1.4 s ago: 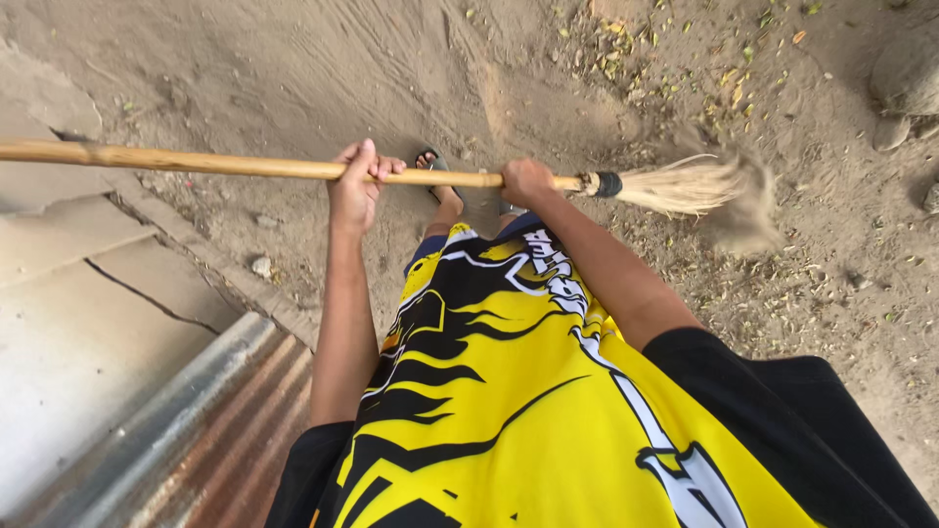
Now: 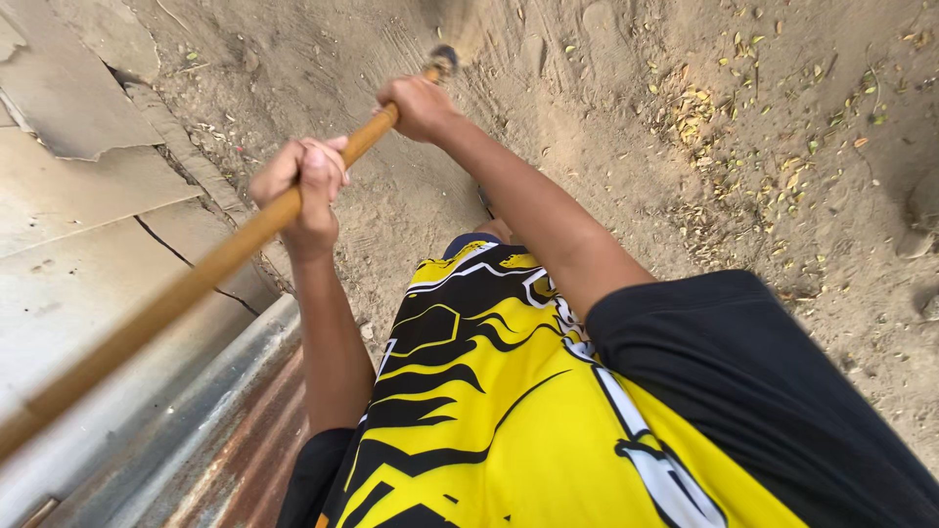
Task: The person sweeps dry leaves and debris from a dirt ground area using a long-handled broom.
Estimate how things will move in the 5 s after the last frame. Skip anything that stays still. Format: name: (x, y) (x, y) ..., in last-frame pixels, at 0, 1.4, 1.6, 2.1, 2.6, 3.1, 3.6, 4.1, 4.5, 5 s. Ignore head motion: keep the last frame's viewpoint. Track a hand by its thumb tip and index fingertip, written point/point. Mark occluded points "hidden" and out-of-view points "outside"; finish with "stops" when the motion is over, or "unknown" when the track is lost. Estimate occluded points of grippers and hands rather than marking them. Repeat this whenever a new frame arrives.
long-handled wooden broom: (349, 151) (632, 129) (657, 91) (666, 90) outside outside outside outside outside outside
left hand: (312, 148)/(330, 178) (672, 80)/(654, 123) (777, 82)/(727, 127) (749, 16)/(721, 51) outside outside outside outside outside outside
right hand: (376, 117)/(388, 121) (642, 145)/(638, 139) (618, 73)/(620, 76) (695, 164)/(693, 157) outside (674, 70)/(669, 65) outside outside (810, 29)/(805, 27) outside

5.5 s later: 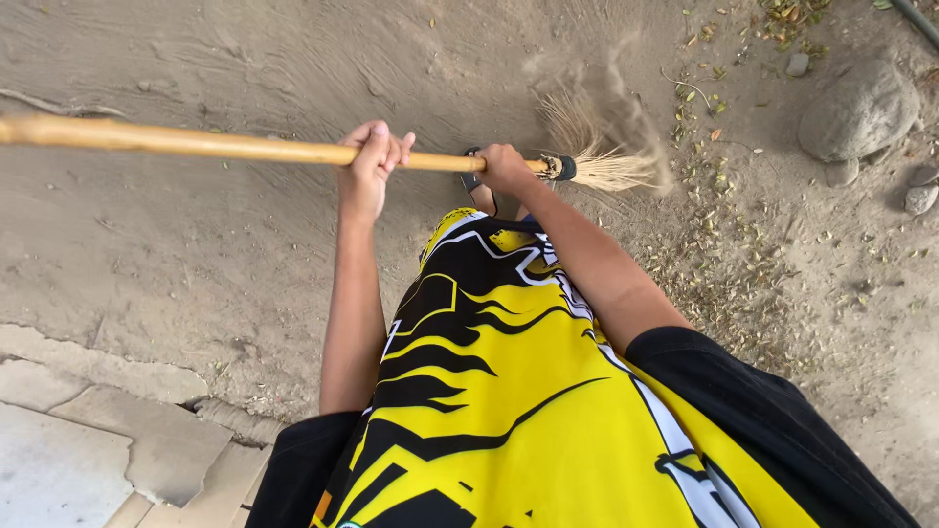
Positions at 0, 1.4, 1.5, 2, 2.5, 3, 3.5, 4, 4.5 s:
long-handled wooden broom: (403, 160) (808, 11) outside outside outside outside outside outside outside
left hand: (381, 122)/(384, 150) outside outside/(928, 6) outside outside outside outside outside outside
right hand: (476, 170)/(473, 164) (724, 3)/(727, 19) outside (684, 66)/(678, 62) outside outside outside outside outside

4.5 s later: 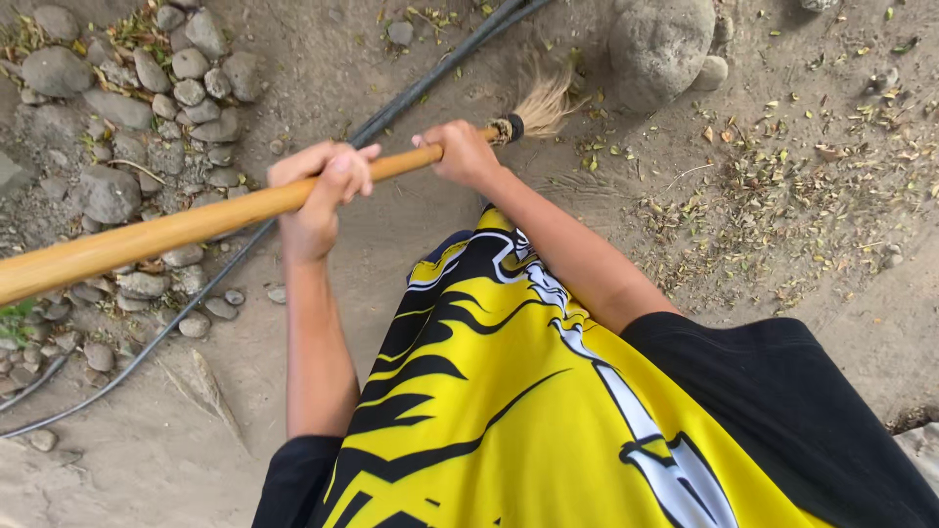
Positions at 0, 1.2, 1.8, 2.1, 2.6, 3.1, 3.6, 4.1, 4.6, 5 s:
long-handled wooden broom: (379, 170) (422, 143) (392, 168) (402, 184) (402, 230) (388, 269) (328, 343) (315, 463) (320, 456) (424, 359)
left hand: (345, 153)/(350, 188) (415, 138)/(405, 185) (363, 177)/(358, 217) (378, 180)/(377, 216) (379, 237)/(377, 269) (364, 297)/(369, 320) (281, 398)/(300, 415) outside outside (393, 383)/(398, 401)
right hand: (411, 136)/(432, 148) (449, 105)/(472, 121) (425, 127)/(442, 136) (427, 154)/(444, 161) (413, 192)/(435, 197) (390, 223)/(417, 225) (334, 289)/(359, 285) (319, 391)/(339, 380) (329, 383)/(350, 373) (469, 320)/(470, 318)

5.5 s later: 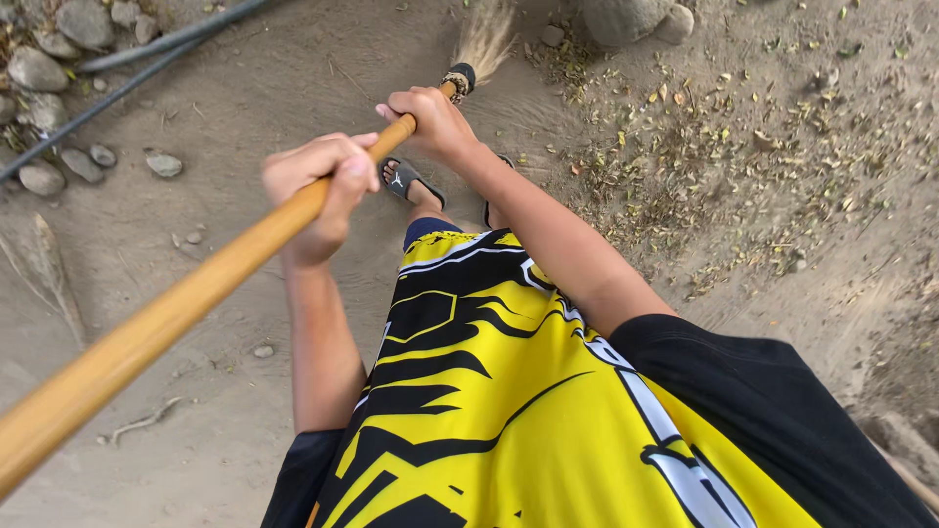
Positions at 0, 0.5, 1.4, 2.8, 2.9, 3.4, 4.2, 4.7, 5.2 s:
long-handled wooden broom: (376, 151) (422, 154) (392, 152) (416, 116) (339, 71) outside outside outside outside
left hand: (359, 157)/(360, 190) (397, 126)/(395, 169) (381, 144)/(369, 190) (382, 74)/(389, 104) (271, 9)/(295, 51) outside outside outside outside
right hand: (380, 112)/(405, 119) (469, 140)/(465, 139) (400, 116)/(423, 132) (482, 132)/(475, 121) (397, 77)/(395, 69) (360, 38)/(343, 19) outside outside (470, 21)/(471, 22)

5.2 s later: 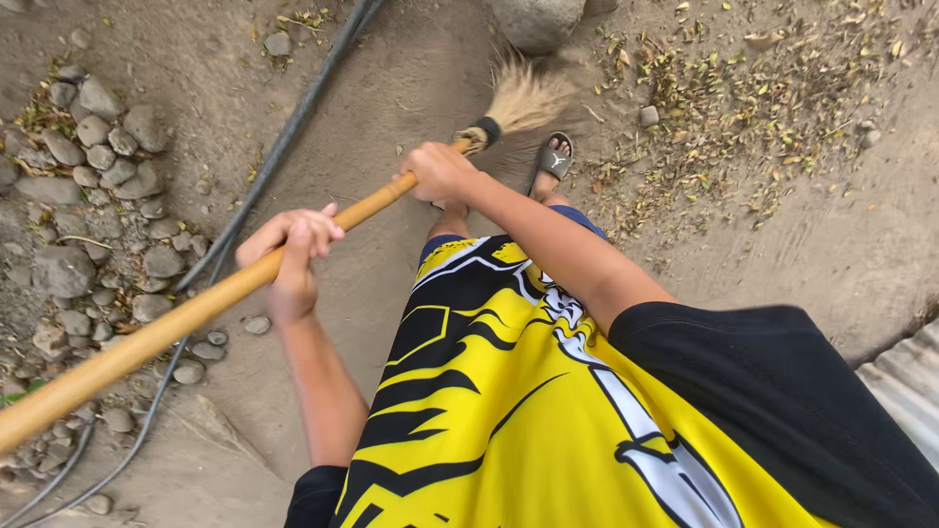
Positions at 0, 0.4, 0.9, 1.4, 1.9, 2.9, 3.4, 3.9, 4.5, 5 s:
long-handled wooden broom: (349, 219) (431, 198) (626, 127) (863, 57) (807, 85) (886, 16) outside outside (849, 86) outside
left hand: (303, 219)/(317, 243) (410, 192)/(416, 214) (705, 117)/(682, 140) outside (914, 163)/(881, 155) outside outside outside (925, 180)/(911, 170) outside
right hand: (406, 186)/(407, 183) (489, 183)/(486, 180) (691, 182)/(691, 192) (796, 90)/(792, 99) (723, 195)/(710, 202) (732, 117)/(718, 119) (931, 35)/(888, 55) outside (712, 178)/(693, 184) (909, 185)/(885, 187)

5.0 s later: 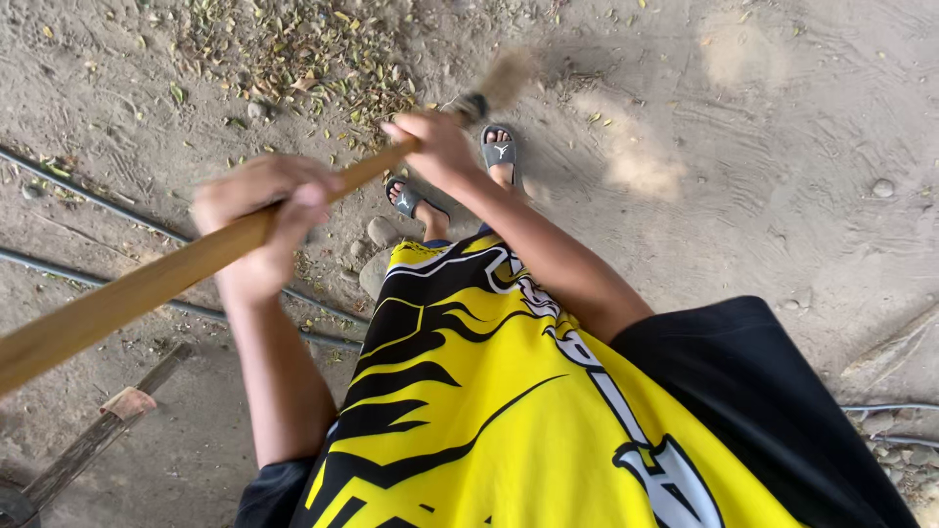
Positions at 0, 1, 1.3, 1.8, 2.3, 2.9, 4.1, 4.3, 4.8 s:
long-handled wooden broom: (340, 185) (468, 148) (391, 98) (364, 109) (233, 137) (258, 113) outside outside outside
left hand: (316, 182)/(322, 192) (565, 125)/(562, 125) (393, 53)/(403, 70) (347, 58)/(359, 82) (100, 103)/(139, 164) (144, 72)/(182, 110) outside outside outside
right hand: (390, 133)/(403, 147) (567, 141)/(575, 157) (457, 80)/(455, 75) (449, 113)/(463, 124) (302, 102)/(329, 118) (321, 79)/(335, 92) outside/(596, 5) (654, 10)/(663, 27) outside

